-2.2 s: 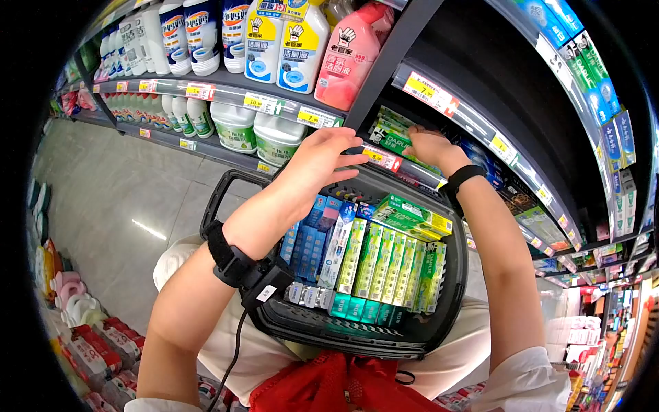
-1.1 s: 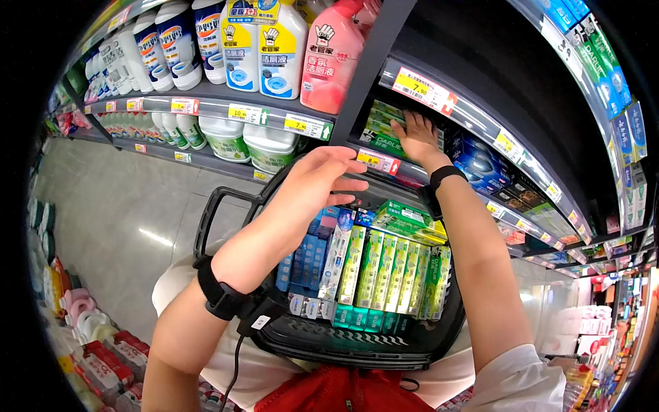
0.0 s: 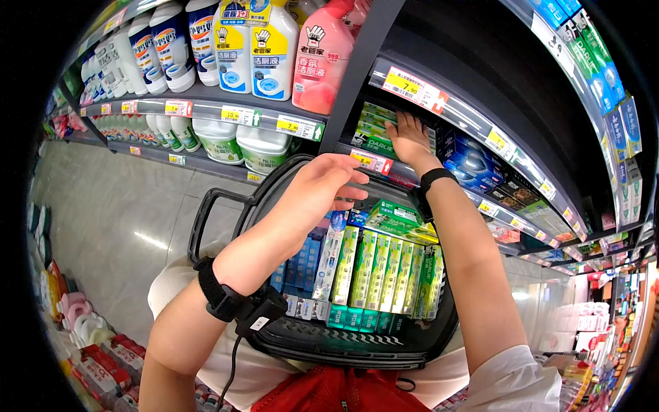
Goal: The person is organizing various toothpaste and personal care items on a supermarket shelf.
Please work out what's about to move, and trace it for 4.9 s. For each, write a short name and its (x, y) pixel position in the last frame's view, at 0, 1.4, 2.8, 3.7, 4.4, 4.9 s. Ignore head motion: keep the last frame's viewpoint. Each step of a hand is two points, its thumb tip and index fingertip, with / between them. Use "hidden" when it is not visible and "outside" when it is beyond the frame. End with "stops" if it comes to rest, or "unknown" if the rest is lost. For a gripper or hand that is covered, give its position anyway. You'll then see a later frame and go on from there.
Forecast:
green Darlie toothpaste box: (425, 281) (405, 285) (444, 266) (435, 269) (421, 265) (450, 266)
left hand: (349, 161)/(358, 161) (379, 241)/(376, 234) (368, 199)/(369, 232) (363, 204)/(364, 231) (361, 206)/(364, 235) (384, 199)/(392, 239)
right hand: (389, 120)/(402, 108) (405, 287)/(402, 255) (476, 229)/(451, 228) (471, 234)/(449, 235) unknown

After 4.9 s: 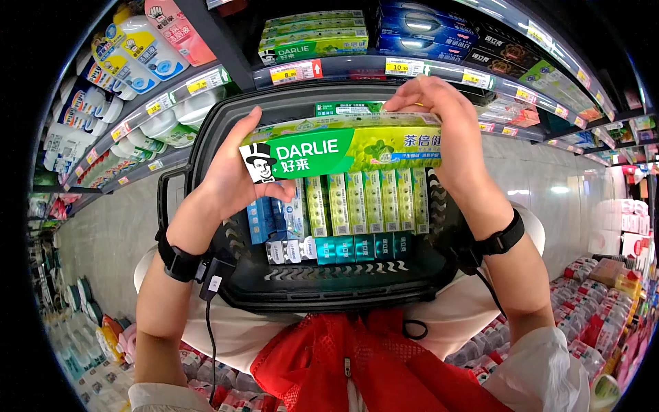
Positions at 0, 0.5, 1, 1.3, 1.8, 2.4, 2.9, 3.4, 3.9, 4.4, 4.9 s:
green Darlie toothpaste box: (342, 149) (340, 119) (353, 102) (341, 102) (345, 90) (323, 137) (311, 72) (303, 47) (304, 40) (296, 22) (305, 19)
left hand: (254, 103)/(303, 143) (286, 148)/(289, 101) (260, 105)/(276, 102) (271, 124)/(269, 98) (277, 132)/(264, 68) (286, 156)/(283, 121) (181, 82)/(208, 67) (143, 99)/(169, 85) (147, 98)/(171, 83) (150, 89)/(177, 77) (155, 80)/(185, 73)
right hand: (422, 79)/(397, 92) (415, 74)/(393, 83) (429, 63)/(420, 51) (428, 63)/(419, 58) (424, 69)/(408, 61) (362, 150)/(362, 116) (317, 82)/(300, 51) (303, 55)/(294, 33) (299, 45)/(292, 25) (286, 33)/(290, 7) (287, 21)/(308, 5)

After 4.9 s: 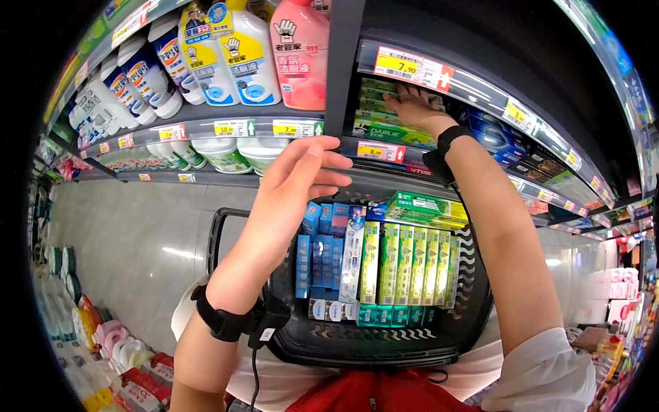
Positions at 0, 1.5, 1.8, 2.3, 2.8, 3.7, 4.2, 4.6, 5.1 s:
right hand: (386, 97)/(400, 84) (422, 90)/(432, 89) (373, 81)/(387, 70) (367, 89)/(380, 73) (354, 80)/(377, 67) (410, 82)/(426, 69) (413, 92)/(424, 88) (409, 93)/(424, 84) (364, 92)/(377, 72)

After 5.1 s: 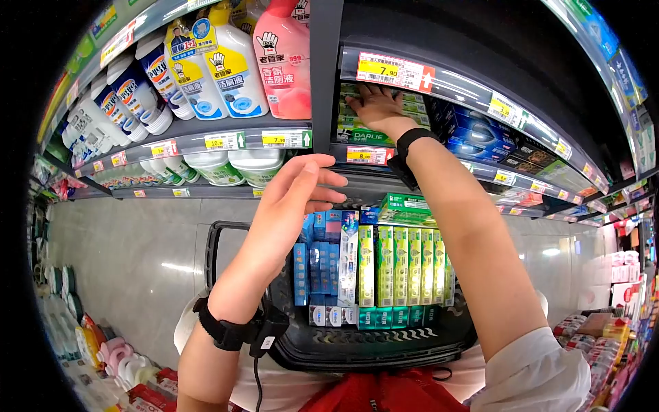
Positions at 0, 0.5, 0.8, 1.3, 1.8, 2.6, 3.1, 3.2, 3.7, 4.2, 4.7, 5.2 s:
green Darlie toothpaste box: (366, 266) (366, 266) (366, 266) (366, 266) (371, 263) (387, 264) (443, 229) (442, 229) (444, 226) (448, 227) (440, 242) (435, 243)
left hand: (314, 156)/(331, 159) (319, 157)/(337, 162) (348, 184)/(359, 184) unknown
right hand: (350, 97)/(362, 76) (357, 100)/(368, 83) (427, 197)/(426, 190) (382, 294)/(370, 288) (375, 283)/(372, 280) (387, 274)/(380, 263) (493, 213)/(471, 209) (493, 212)/(471, 210) (497, 219)/(484, 200) (525, 209)/(495, 201) (511, 216)/(480, 212) (498, 221)/(472, 218)

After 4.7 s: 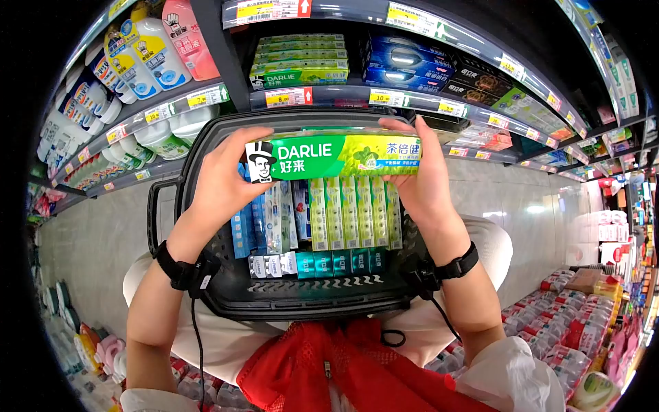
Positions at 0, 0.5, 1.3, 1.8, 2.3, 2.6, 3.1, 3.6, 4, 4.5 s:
green Darlie toothpaste box: (334, 157) (332, 161) (327, 158) (330, 147) (323, 157) (307, 172) (325, 134) (288, 75) (290, 70) (290, 62)
left hand: (271, 171)/(269, 128) (273, 175)/(274, 132) (270, 167)/(271, 123) (250, 119)/(278, 138) (248, 121)/(276, 139) (276, 187)/(277, 156) (207, 111)/(218, 90) (149, 110)/(159, 95) (147, 103)/(162, 88) (161, 103)/(174, 90)
right hand: (423, 119)/(383, 120) (409, 128)/(378, 130) (401, 130)/(377, 131) (393, 124)/(376, 127) (367, 153)/(361, 136) (339, 189)/(337, 160) (351, 144)/(361, 117) (297, 81)/(292, 62) (296, 77)/(295, 58) (295, 74)/(293, 56)

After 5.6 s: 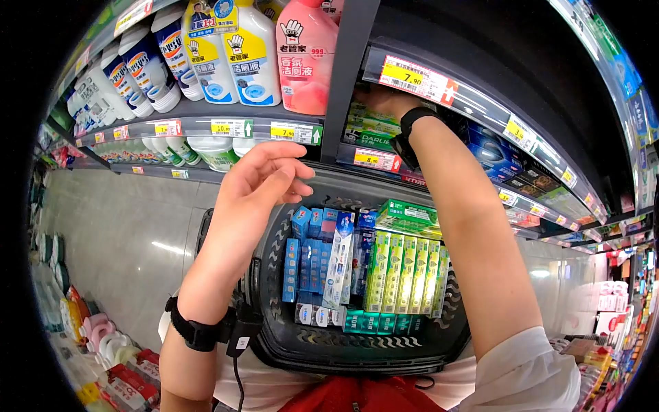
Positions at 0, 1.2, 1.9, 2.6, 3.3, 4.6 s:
green Darlie toothpaste box: (378, 272) (378, 272) (378, 272) (375, 264) (432, 251) (424, 272)
left hand: (292, 159)/(302, 149) (331, 186)/(340, 173) (347, 205)/(357, 190) (379, 203)/(385, 189) (365, 192)/(365, 189) (368, 220)/(388, 237)
right hand: (355, 89)/(366, 68) (386, 267)/(378, 235) (379, 301)/(359, 292) (364, 297)/(363, 293) (504, 246)/(504, 254) (489, 245)/(469, 244)

